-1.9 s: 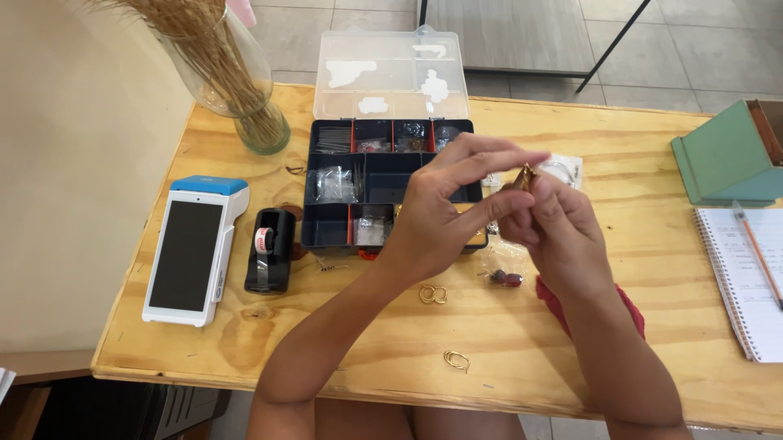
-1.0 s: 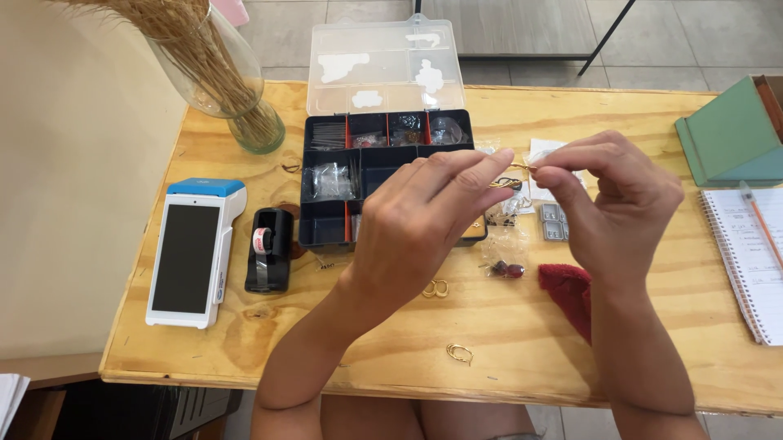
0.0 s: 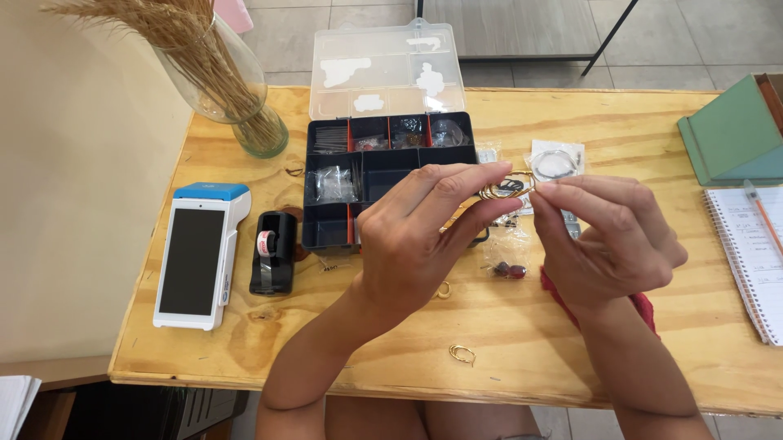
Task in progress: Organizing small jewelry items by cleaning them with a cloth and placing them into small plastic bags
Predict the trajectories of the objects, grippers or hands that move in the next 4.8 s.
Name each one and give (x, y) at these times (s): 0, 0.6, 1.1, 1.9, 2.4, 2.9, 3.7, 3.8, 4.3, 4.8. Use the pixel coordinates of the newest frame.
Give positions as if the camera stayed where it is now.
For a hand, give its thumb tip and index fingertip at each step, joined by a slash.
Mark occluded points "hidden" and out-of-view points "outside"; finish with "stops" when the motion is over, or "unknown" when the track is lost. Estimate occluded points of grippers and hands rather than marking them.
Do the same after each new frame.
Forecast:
gold multi-strand oval earring: (508, 187) (480, 223) (394, 285) (388, 289) stops
gold multi-strand oval earring: (462, 354) (462, 354) (462, 354) (391, 309) (402, 317) (400, 316) (388, 323) (390, 325) (397, 325) (381, 319)
left hand: (514, 196)/(503, 169) (487, 233)/(481, 208) (400, 292)/(388, 280) (413, 307)/(419, 317) (410, 309)/(415, 332) (410, 311)/(408, 340) (396, 312)/(403, 344) (399, 312)/(407, 346) (402, 311)/(410, 341) (385, 311)/(402, 337)
right hand: (544, 175)/(554, 191) (514, 217)/(527, 168) (466, 364)/(468, 341) (420, 308)/(415, 277) (425, 316)/(420, 304) (428, 310)/(418, 303) (430, 331)/(432, 305) (425, 326)/(428, 305) (427, 318)/(435, 317) (413, 337)/(407, 316)

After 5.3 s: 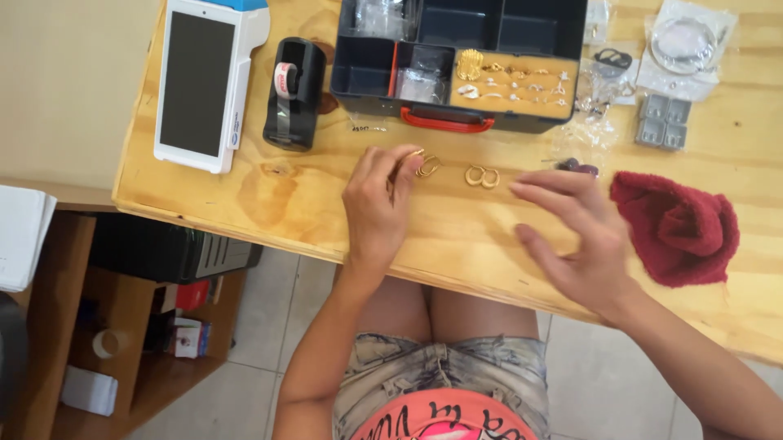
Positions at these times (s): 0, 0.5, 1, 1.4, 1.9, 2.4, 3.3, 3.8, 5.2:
gold multi-strand oval earring: (427, 167) (430, 167) (427, 170) (420, 168) (478, 167) (517, 243) (554, 274) (489, 236) (444, 189)
gold multi-strand oval earring: (416, 156) (431, 160) (429, 167) (423, 164) (480, 164) (523, 243) (562, 275) (493, 234) (445, 170)
red cleaning cloth: (678, 227) (719, 228) (696, 207) (630, 240) (586, 224) (559, 256) (544, 258) (687, 259) (671, 225)
left hand: (420, 156)/(417, 152) (429, 163)/(430, 149) (432, 175)/(424, 173) (431, 182)/(429, 159) (493, 182)/(485, 161) (554, 257)/(533, 249) (557, 270)/(558, 263) (477, 237)/(488, 228) (353, 120)/(355, 127)
right hand: (520, 221)/(517, 184) (721, 243)/(760, 218) (707, 204)/(731, 213) (640, 252)/(662, 240) (632, 237)/(628, 210) (557, 297)/(569, 255) (550, 272)/(571, 233) (702, 242)/(758, 238) (422, 128)/(407, 91)

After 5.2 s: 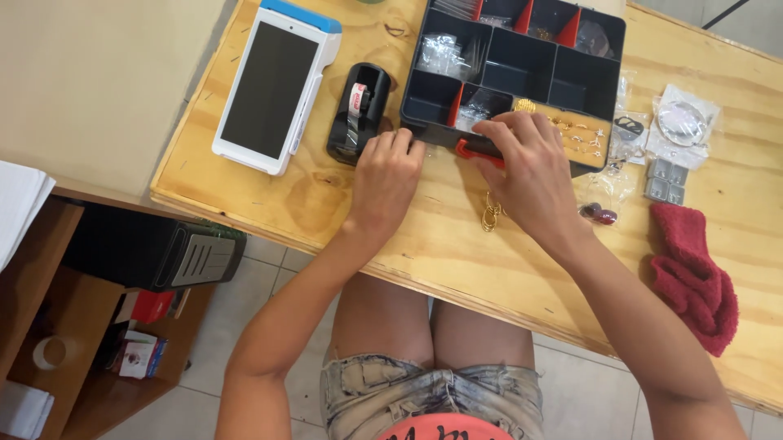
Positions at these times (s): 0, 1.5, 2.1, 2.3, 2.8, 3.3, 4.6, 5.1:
gold multi-strand oval earring: (492, 203) (492, 203) (492, 203) (492, 203) (492, 203) (492, 203) (492, 203) (512, 221)
small clear plastic bag with label: (423, 149) (541, 266) (530, 275) (528, 268) (472, 214) (381, 267) (505, 192) (516, 193)
left hand: (413, 148)/(413, 153) (541, 279)/(546, 260) (520, 271)/(519, 252) (518, 266)/(515, 262) (462, 222)/(457, 220) (387, 223)/(385, 246) (495, 206)/(509, 202) (493, 199)/(513, 185)
right hand: (482, 163)/(479, 129) (519, 278)/(527, 250) (530, 291)/(526, 287) (520, 281)/(525, 277) (508, 223)/(515, 187) (483, 231)/(489, 192) (525, 186)/(523, 184) (508, 233)/(513, 213)

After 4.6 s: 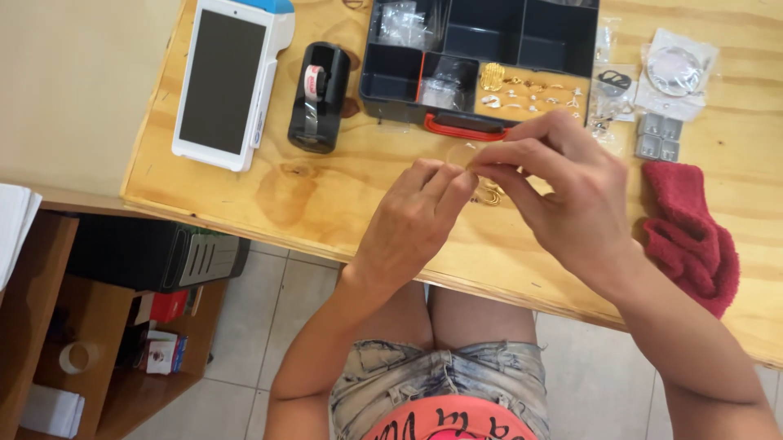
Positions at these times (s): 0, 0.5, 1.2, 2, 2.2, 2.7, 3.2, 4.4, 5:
gold multi-strand oval earring: hidden hidden hidden hidden hidden (479, 205) (497, 193) (660, 190) hidden
gold multi-strand oval earring: (488, 196) (489, 194) (478, 174) (462, 141) (467, 164) (478, 204) (500, 193) (656, 194) hidden
small clear plastic bag with label: (465, 165) (478, 165) (470, 162) (463, 147) (477, 141) (480, 181) (500, 180) (661, 186) (635, 97)
left hand: (458, 181)/(471, 175) (455, 174)/(474, 157) (443, 149)/(468, 147) (457, 153)/(456, 168) (468, 168)/(476, 169) (441, 173)/(452, 145) (479, 174)/(475, 158) (538, 250)/(539, 246) (485, 207)/(487, 199)
right hand: (482, 157)/(479, 155) (485, 206)/(490, 185) (498, 209)/(506, 194) (476, 141)/(474, 139) (522, 132)/(515, 100) (495, 192)/(485, 183) (515, 177)/(548, 131) (714, 177)/(697, 185) (603, 112)/(620, 86)

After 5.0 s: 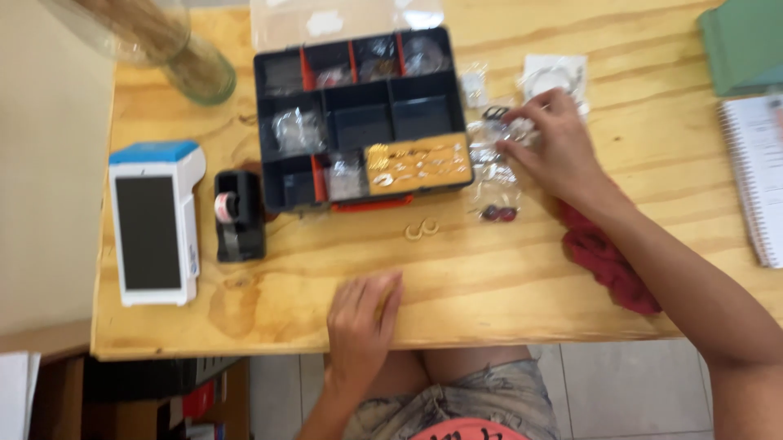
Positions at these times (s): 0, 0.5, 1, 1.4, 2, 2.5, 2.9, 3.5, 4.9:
small clear plastic bag: hidden hidden (313, 222) (384, 233) (476, 148) (427, 91) (422, 100) (367, 102) (460, 119)
small gold hoop earring: (414, 231) (414, 231) (414, 231) (414, 231) (414, 231) (414, 231) (414, 231) (414, 231) (467, 112)
left hand: (399, 286)/(399, 276) (276, 232)/(254, 214) (324, 240)/(320, 230) (372, 247)/(374, 232) (457, 154)/(458, 90) (401, 97)/(396, 90) (419, 117)/(404, 111) (326, 97)/(344, 111) (444, 126)/(449, 140)
right hand: (496, 150)/(504, 123) (441, 249)/(437, 238) (444, 231)/(442, 229) (442, 219)/(434, 198) (481, 131)/(476, 118) (459, 127)/(472, 116) (441, 141)/(456, 136) (424, 232)/(419, 226) (470, 108)/(467, 90)

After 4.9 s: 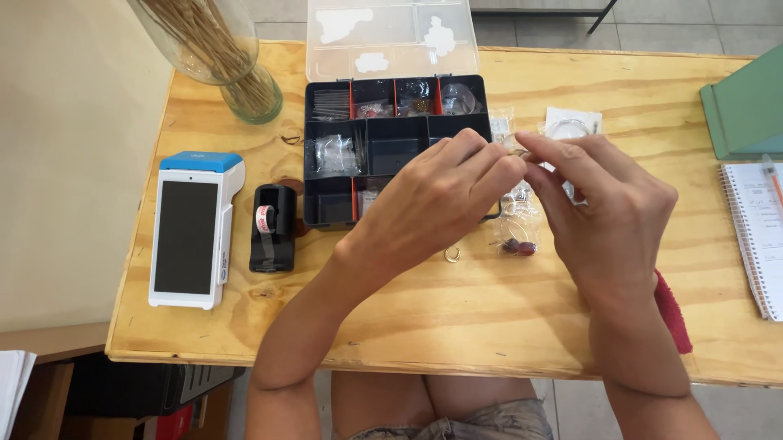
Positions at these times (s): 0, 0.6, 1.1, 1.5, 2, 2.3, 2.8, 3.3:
small clear plastic bag: (514, 159) (465, 143) (469, 148) (490, 177) (514, 192) (532, 186) (538, 174) (532, 176)
small gold hoop earring: (519, 154) (460, 162) (458, 168) hidden hidden hidden (537, 224) hidden
small gold hoop earring: (451, 254) (474, 232) (504, 203) (543, 167) (514, 169) (523, 189) (539, 225) hidden
left hand: (501, 164)/(506, 176) (441, 126)/(454, 140) (446, 133)/(454, 141) (481, 163)/(482, 174) (508, 173)/(504, 194) (513, 224)/(546, 205) (487, 228)/(505, 154) (512, 186)/(518, 171)
right hand: (521, 151)/(521, 136) (471, 243)/(462, 252) (463, 248)/(459, 256) (548, 161)/(572, 168) (523, 163)/(530, 161) (623, 137)/(551, 121) (555, 213)/(522, 232) (521, 199)/(532, 174)

